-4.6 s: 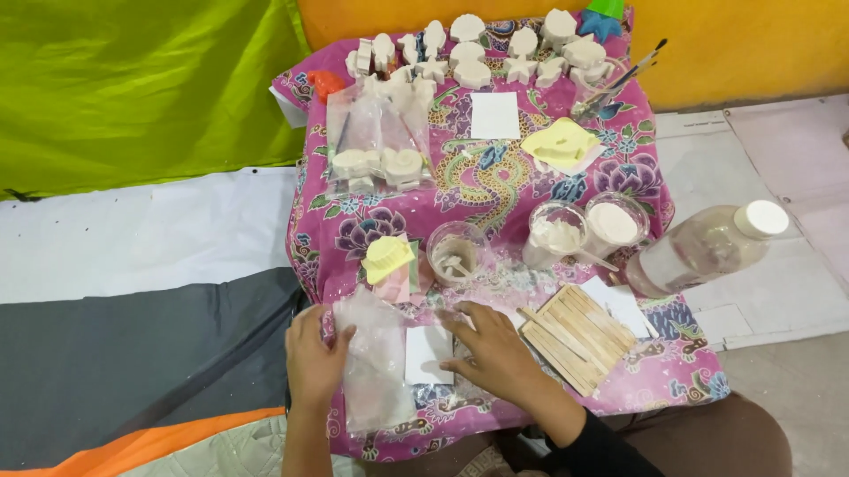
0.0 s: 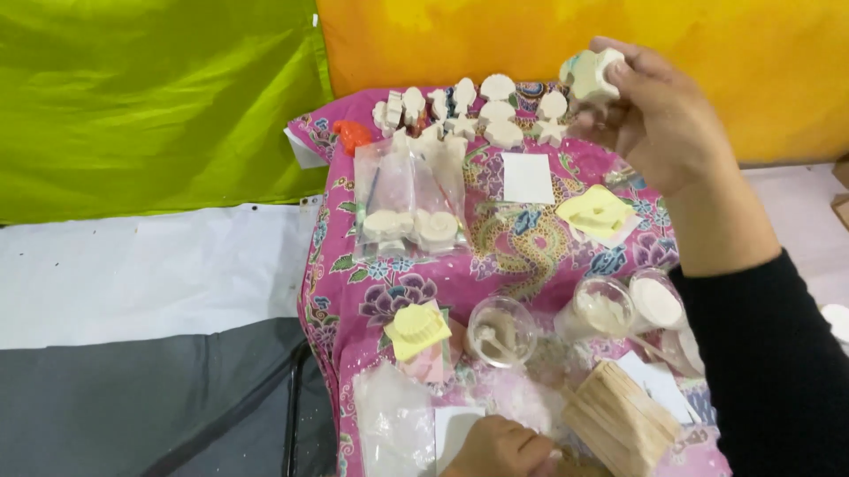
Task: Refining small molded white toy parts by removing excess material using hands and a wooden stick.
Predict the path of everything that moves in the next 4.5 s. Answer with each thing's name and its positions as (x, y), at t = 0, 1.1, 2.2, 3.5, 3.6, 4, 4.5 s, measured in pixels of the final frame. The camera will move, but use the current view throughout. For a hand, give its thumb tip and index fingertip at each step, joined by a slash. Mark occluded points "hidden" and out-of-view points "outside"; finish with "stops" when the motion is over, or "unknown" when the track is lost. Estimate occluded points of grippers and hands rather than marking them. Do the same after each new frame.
white molded toy piece: (596, 77) (525, 397) (518, 381) (520, 388) (522, 394) (521, 392) (520, 386)
flat wooden stick: hidden (566, 400) (579, 391) (542, 398) (540, 400) (541, 407) (536, 402)
left hand: (544, 460)/(535, 456) (523, 412)/(530, 395) (503, 384)/(513, 368) (501, 386)/(515, 374) (504, 390)/(519, 375) (503, 392)/(518, 372) (508, 394)/(521, 368)
right hand: (621, 77)/(595, 55) (578, 435)/(584, 405) (597, 410)/(601, 402) (560, 412)/(555, 400) (564, 413)/(556, 405) (565, 418)/(558, 407) (562, 422)/(557, 405)

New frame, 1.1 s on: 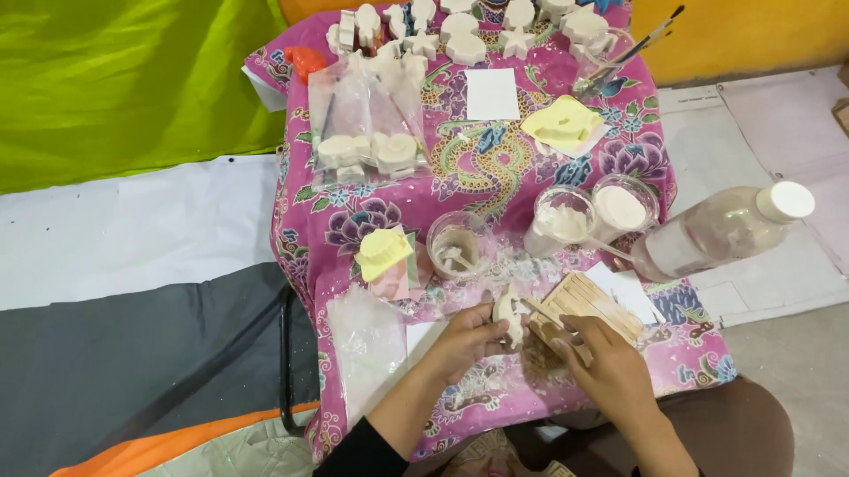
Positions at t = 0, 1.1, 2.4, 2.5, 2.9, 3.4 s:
flat wooden stick: (549, 315) (564, 309) (526, 314) (525, 317) (526, 323) (520, 318)
left hand: (507, 327)/(516, 314) (490, 306)/(502, 293) (488, 308)/(503, 298) (490, 310)/(507, 298) (489, 312)/(505, 295) (490, 309)/(506, 288)
right hand: (560, 347)/(567, 319) (581, 326)/(586, 319) (543, 327)/(539, 316) (547, 328)/(541, 321) (548, 332)/(542, 322) (544, 335)/(540, 320)

